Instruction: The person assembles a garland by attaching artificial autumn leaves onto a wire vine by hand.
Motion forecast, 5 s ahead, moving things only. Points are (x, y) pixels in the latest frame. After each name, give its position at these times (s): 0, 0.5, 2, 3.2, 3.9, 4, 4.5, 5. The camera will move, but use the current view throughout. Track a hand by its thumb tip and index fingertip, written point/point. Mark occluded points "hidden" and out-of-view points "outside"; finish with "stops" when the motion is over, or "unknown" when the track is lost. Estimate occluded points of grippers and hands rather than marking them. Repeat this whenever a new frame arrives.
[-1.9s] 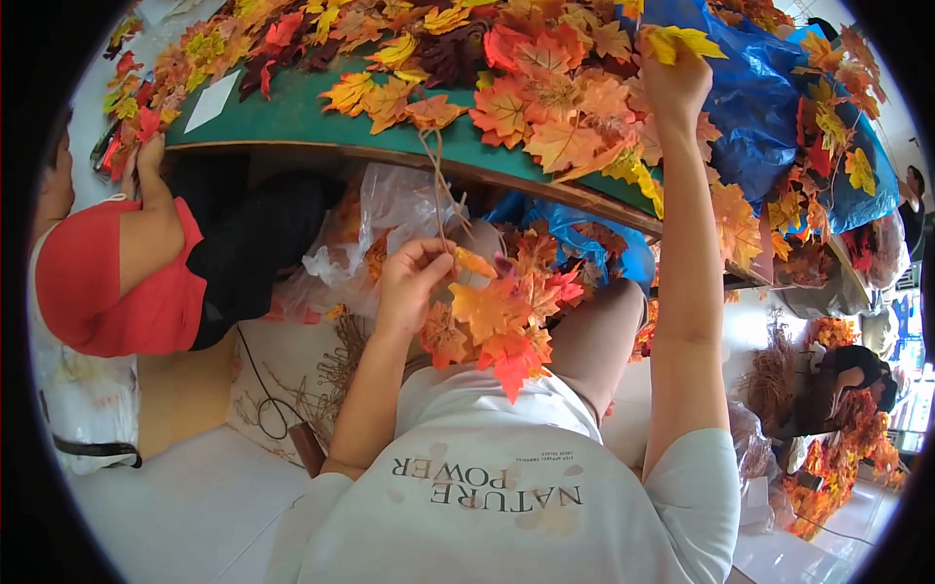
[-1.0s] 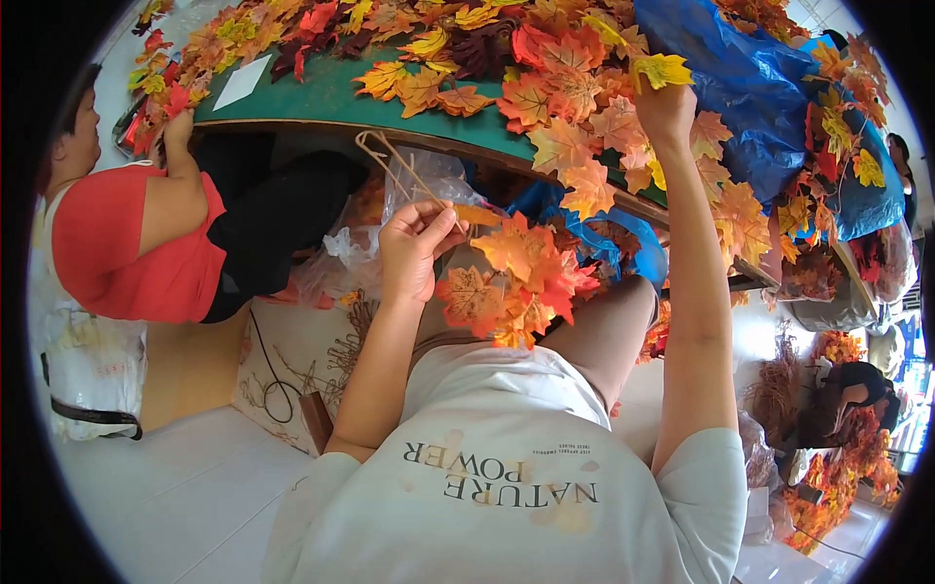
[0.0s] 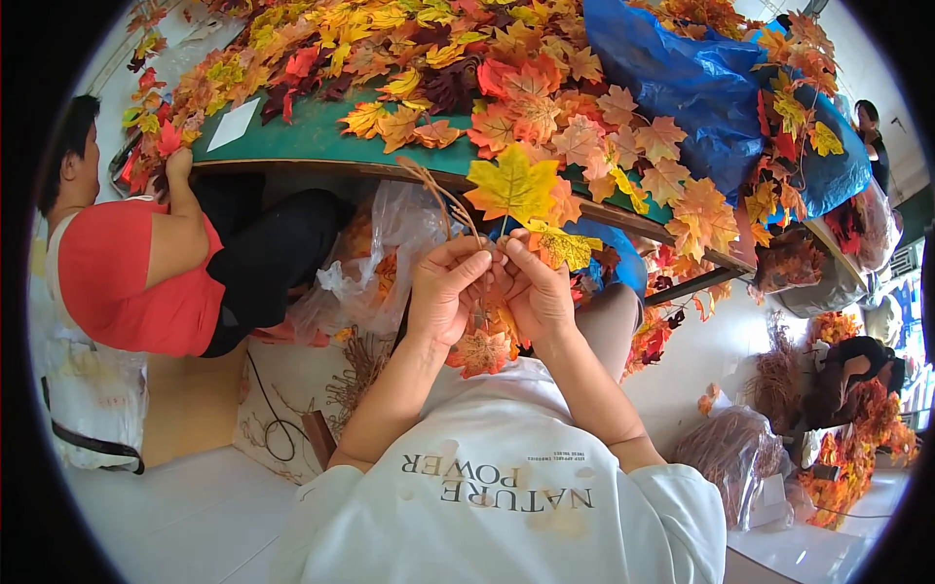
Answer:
autumn leaf garland on wire vine: (488, 321) (487, 326) (489, 332) (499, 297) (486, 294) (484, 295) (483, 297) (473, 285)
yellow speckled leaf sprig: (526, 209) (520, 214) (513, 266) (413, 279) (420, 285) (419, 286) (418, 287) (427, 276)
yellow-orange leaf sprig: hidden hidden hidden (396, 79) (396, 79) (396, 79) (426, 45) (504, 154)
left hand: (483, 257)/(483, 242) (493, 269)/(487, 253) (478, 255)/(470, 215) (440, 263)/(437, 246) (448, 274)/(452, 259) (448, 273)/(450, 257) (447, 275)/(451, 258) (457, 258)/(450, 238)
right hand: (517, 244)/(515, 233) (515, 252)/(515, 239) (497, 290)/(494, 273) (567, 133)/(557, 121) (441, 62)/(419, 48) (434, 63)/(413, 52) (475, 43)/(469, 38) (504, 175)/(503, 174)

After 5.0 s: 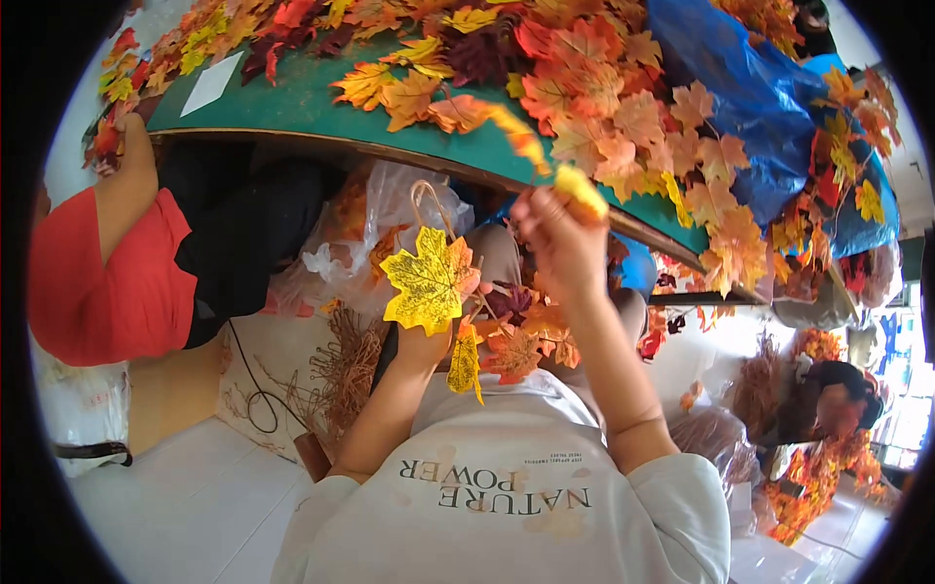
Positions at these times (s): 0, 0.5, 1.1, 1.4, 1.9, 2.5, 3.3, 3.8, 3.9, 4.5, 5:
autumn leaf garland on wire vine: (489, 314) (518, 343) (519, 355) (519, 357) (515, 356) (514, 351) (519, 354) (519, 364) (516, 358) (512, 344) (511, 339)
yellow speckled leaf sprig: (435, 299) (459, 334) (488, 374) (478, 367) (472, 367) (470, 355) (472, 357) (491, 368) (489, 360) (441, 349) (438, 347)
yellow-orange leaf sprig: (548, 164) (477, 290) (524, 242) (531, 239) (520, 242) (516, 237) (523, 252) (507, 268) (498, 266) (477, 264) (479, 267)
coral-orange leaf sprig: hidden hidden hidden hidden hidden hidden hidden hidden hidden (590, 74) (656, 65)
left hand: (472, 281)/(465, 252) (493, 309)/(492, 280) (508, 302)/(504, 265) (502, 303)/(488, 267) (500, 301)/(485, 266) (493, 296)/(476, 270) (500, 305)/(477, 289) (501, 300)/(509, 286) (492, 289)/(498, 279) (451, 270)/(462, 267) (458, 274)/(467, 266)
right hand: (542, 189)/(541, 186) (496, 316)/(506, 295) (522, 269)/(516, 266) (526, 271)/(522, 262) (515, 277)/(514, 265) (511, 278)/(502, 281) (510, 293)/(500, 301) (501, 311)/(495, 318) (503, 307)/(501, 311) (586, 101)/(616, 67) (639, 70)/(667, 48)

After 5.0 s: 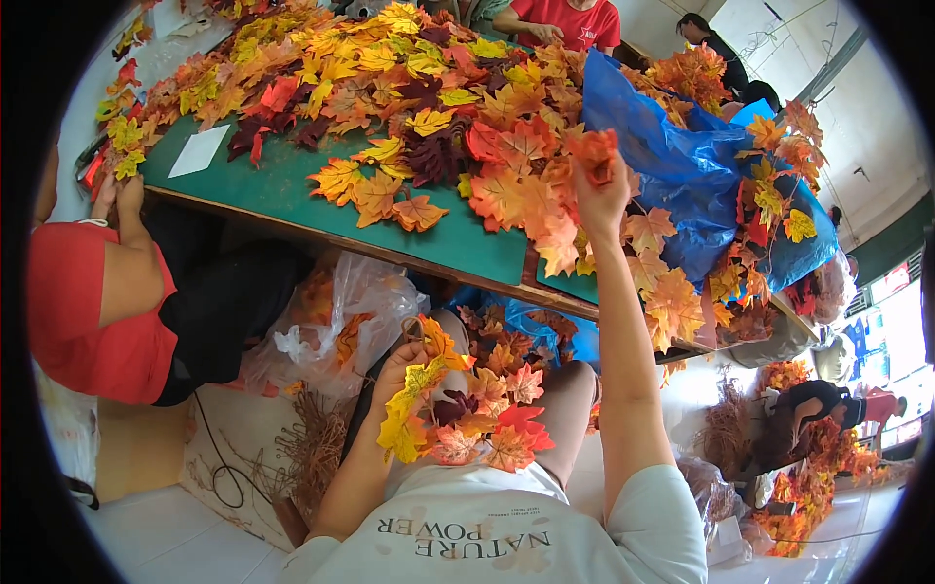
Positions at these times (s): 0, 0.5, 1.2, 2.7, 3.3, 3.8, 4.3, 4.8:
yellow speckled leaf sprig: (405, 418) (404, 415) (407, 415) (450, 444) stops
coral-orange leaf sprig: (587, 155) (557, 180) (536, 182) (472, 349) (470, 352) (465, 341) (467, 342) (469, 347)
left hand: (420, 353)/(428, 346) (428, 352)/(433, 344) (426, 356)/(436, 346) (458, 367)/(453, 353) stops
right hand: (572, 162)/(596, 138) (577, 188)/(618, 171) (566, 188)/(560, 178) (476, 353)/(474, 341) (466, 363)/(467, 352) stops

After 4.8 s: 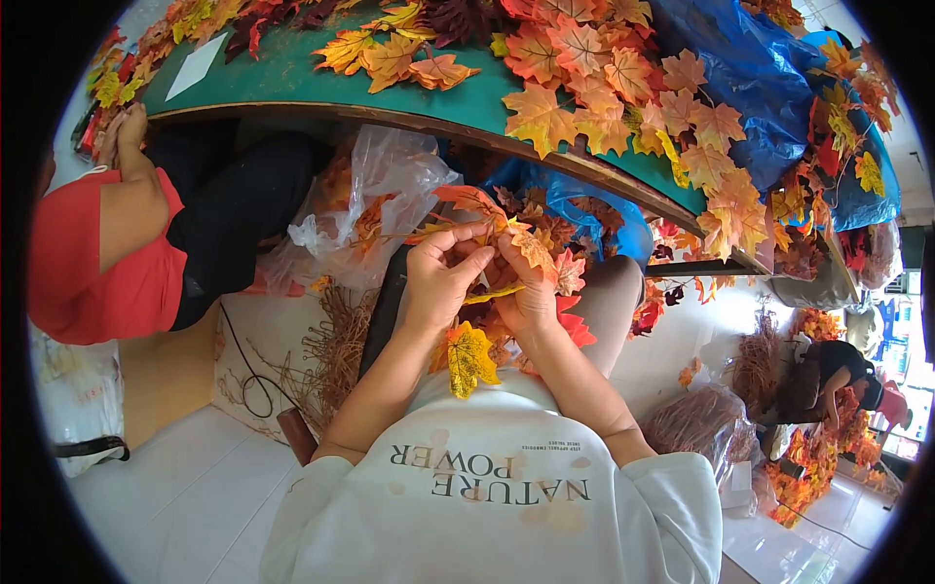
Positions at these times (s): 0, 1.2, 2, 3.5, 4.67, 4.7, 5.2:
autumn leaf garland on wire vine: (494, 318) (500, 312) (509, 297) (514, 315) (508, 317) (507, 318) (491, 322)
yellow speckled leaf sprig: (473, 343) (458, 329) (491, 335) (437, 376) (430, 372) stops
coral-orange leaf sprig: (503, 225) (508, 238) (525, 223) (495, 314) (494, 327) stops
red and maroon leaf sprig: (511, 0) (511, 0) (511, 0) outside outside outside (489, 123)
left hand: (488, 252)/(486, 225) (475, 249)/(470, 206) (450, 214)/(465, 194) (428, 228)/(423, 200) (459, 236)/(458, 208) (458, 236)/(457, 208) (454, 229)/(440, 189)
right hand: (507, 240)/(508, 228) (489, 260)/(496, 242) (536, 269)/(536, 260) outside outside outside (488, 165)/(487, 168)

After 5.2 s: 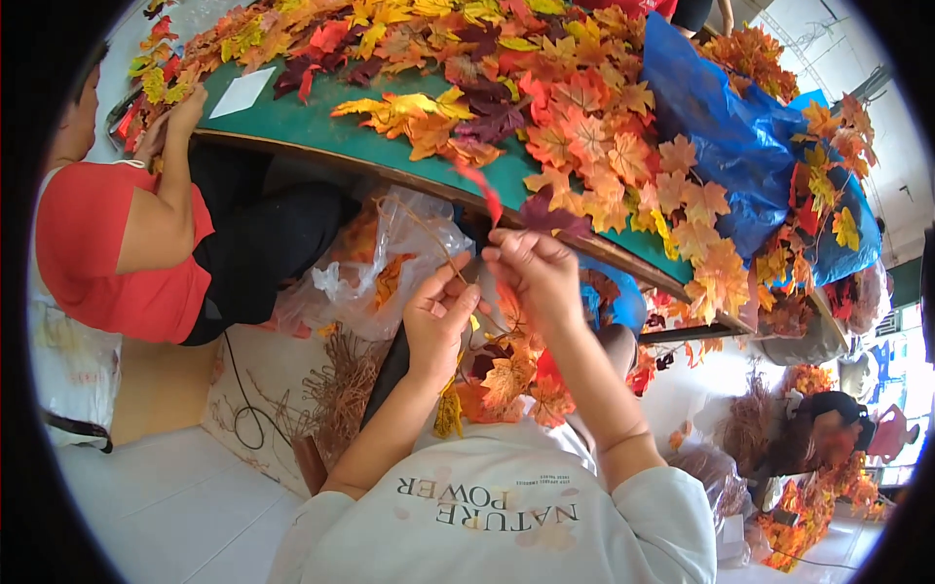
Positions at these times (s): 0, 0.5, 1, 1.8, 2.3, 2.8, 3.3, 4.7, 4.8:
autumn leaf garland on wire vine: (504, 372) (498, 384) (497, 383) (494, 384) (497, 378) (505, 370) (501, 371) (449, 363) (455, 357)
coral-orange leaf sprig: (503, 377) (472, 405) (470, 403) (467, 403) (465, 398) (477, 387) (437, 394) hidden hidden
red and maroon leaf sprig: (514, 204) (501, 244) (497, 250) (499, 254) (516, 263) (510, 274) (465, 287) (434, 281) (442, 274)
left hand: (479, 291)/(468, 256) (494, 305)/(485, 267) (495, 305)/(486, 269) (493, 306)/(485, 272) (498, 311)/(495, 277) (487, 299)/(490, 291) (464, 320)/(458, 320) (420, 300)/(423, 290) (424, 298)/(427, 289)
right hand: (512, 240)/(510, 243) (514, 283)/(514, 275) (511, 287)/(510, 276) (509, 292)/(512, 283) (512, 303)/(519, 301) (501, 309)/(500, 298) (508, 143)/(499, 122) (451, 120)/(452, 112) (457, 108)/(460, 103)

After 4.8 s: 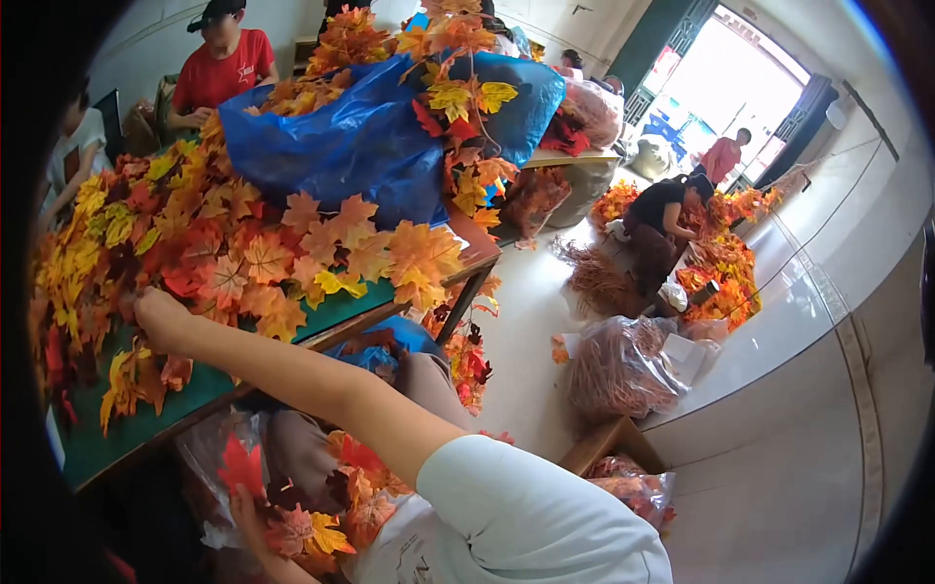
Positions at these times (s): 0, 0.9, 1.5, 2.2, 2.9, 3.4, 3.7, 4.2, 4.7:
autumn leaf garland on wire vine: (318, 504) (354, 488) (343, 491) (344, 492) (346, 493) (346, 494) (346, 494) (340, 483) (328, 480)
red and maroon leaf sprig: (243, 464) (265, 453) (284, 443) (278, 431) (268, 443) (266, 449) (263, 447) (263, 442) hidden
orange-brown leaf sprig: (131, 304) (233, 405) (287, 383) (293, 400) (282, 412) (280, 419) (282, 421) (287, 416) (296, 440)
left hand: (257, 486)/(253, 477) (287, 453)/(277, 458) (282, 459)/(282, 454) (297, 450)/(286, 440) (291, 457)/(288, 460) (293, 459)/(290, 463) (290, 459)/(286, 462) (290, 461)/(290, 458) (229, 483)/(222, 473)
right hand: (148, 328)/(146, 322) (248, 405)/(248, 401) (294, 401)/(290, 404) (299, 422)/(296, 422) (295, 429)/(292, 432) (295, 435)/(288, 439) (293, 440)/(289, 443) (297, 436)/(298, 438) (304, 454)/(300, 446)

